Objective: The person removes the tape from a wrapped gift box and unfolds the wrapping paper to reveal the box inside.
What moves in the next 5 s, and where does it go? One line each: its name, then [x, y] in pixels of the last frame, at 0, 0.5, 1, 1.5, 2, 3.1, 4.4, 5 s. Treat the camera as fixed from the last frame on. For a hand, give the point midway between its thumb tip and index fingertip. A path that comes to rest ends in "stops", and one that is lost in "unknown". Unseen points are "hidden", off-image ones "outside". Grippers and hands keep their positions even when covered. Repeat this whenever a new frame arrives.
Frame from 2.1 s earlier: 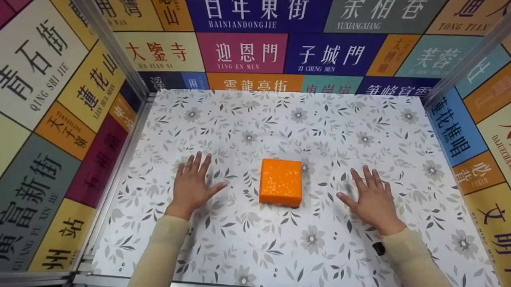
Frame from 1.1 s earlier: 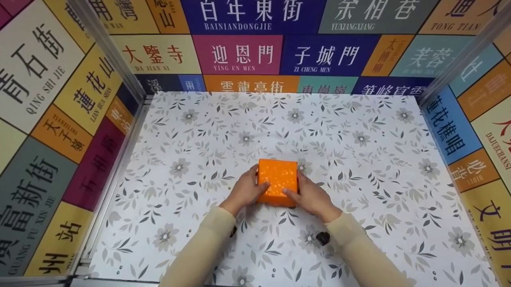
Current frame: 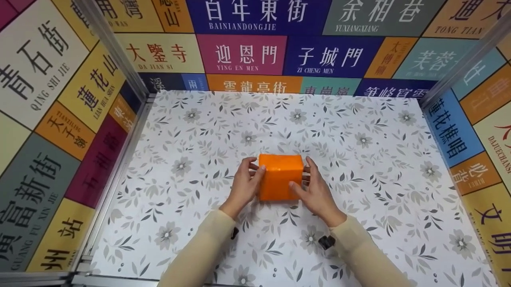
orange wrapping paper: [280, 177] [280, 177] [281, 182] [276, 187] stops
left hand: [266, 159] [268, 166] [271, 172] [268, 181] [272, 185] stops
right hand: [303, 166] [303, 168] [302, 170] [298, 183] [298, 186] [281, 192] stops

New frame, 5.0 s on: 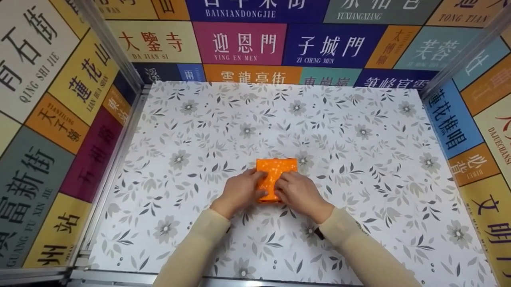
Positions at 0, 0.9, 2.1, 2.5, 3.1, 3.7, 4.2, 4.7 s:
left hand: [272, 179] [273, 178] [273, 179] [273, 179] [281, 185] [277, 181] [278, 182] [275, 185]
right hand: [281, 187] [281, 187] [297, 181] [294, 170] [298, 173] [295, 181] stops

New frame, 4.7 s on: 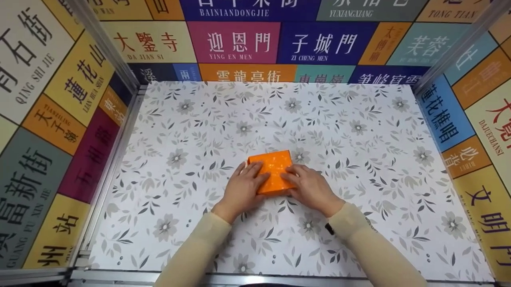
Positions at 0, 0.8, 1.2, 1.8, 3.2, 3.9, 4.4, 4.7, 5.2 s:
left hand: [272, 181] [273, 178] [272, 179] [270, 178] [271, 179] [267, 177] [261, 170] [275, 175] [274, 177]
right hand: [288, 178] [287, 180] [288, 183] [289, 180] [294, 187] [301, 173] [295, 167] [295, 169] [296, 173]

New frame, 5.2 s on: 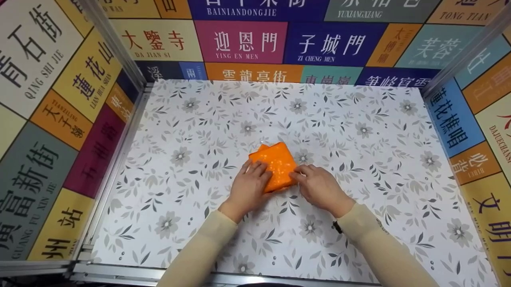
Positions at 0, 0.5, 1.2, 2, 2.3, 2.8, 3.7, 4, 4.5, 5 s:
right hand: [299, 174] [291, 177] [286, 181] [284, 177] [286, 175] [287, 175] [285, 175] [286, 178] [288, 188] [292, 187]

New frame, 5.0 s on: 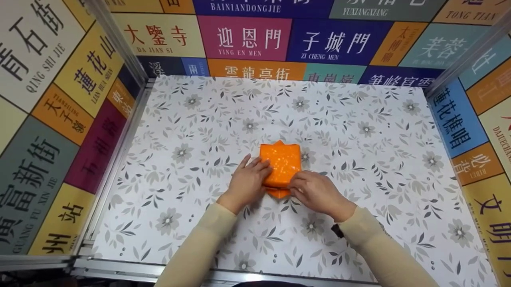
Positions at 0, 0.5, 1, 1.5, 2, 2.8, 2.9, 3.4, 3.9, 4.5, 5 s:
orange wrapping paper: [279, 167] [280, 168] [281, 168] [280, 168] [279, 168] [279, 168] [278, 168] [277, 168] [279, 169] [281, 169] [289, 171]
right hand: [294, 185] [299, 167] [302, 166] [298, 169] [292, 172] [288, 172] [286, 172] [285, 171] [291, 169] [303, 169] [329, 164]

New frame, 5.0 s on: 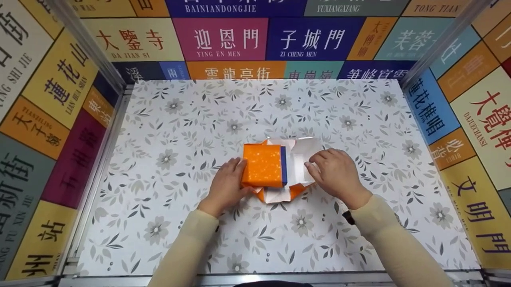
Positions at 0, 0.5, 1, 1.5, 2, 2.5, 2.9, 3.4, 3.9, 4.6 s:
orange wrapping paper: [275, 169] [288, 170] [290, 173] [290, 173] [290, 173] [284, 177] [270, 179] stops
left hand: [255, 170] [248, 171] [246, 166] [247, 162] [269, 169] [246, 168] [222, 170] [218, 184] stops
right hand: [314, 160] [327, 175] [322, 182] [321, 182] [321, 183] [321, 182] [321, 182] stops

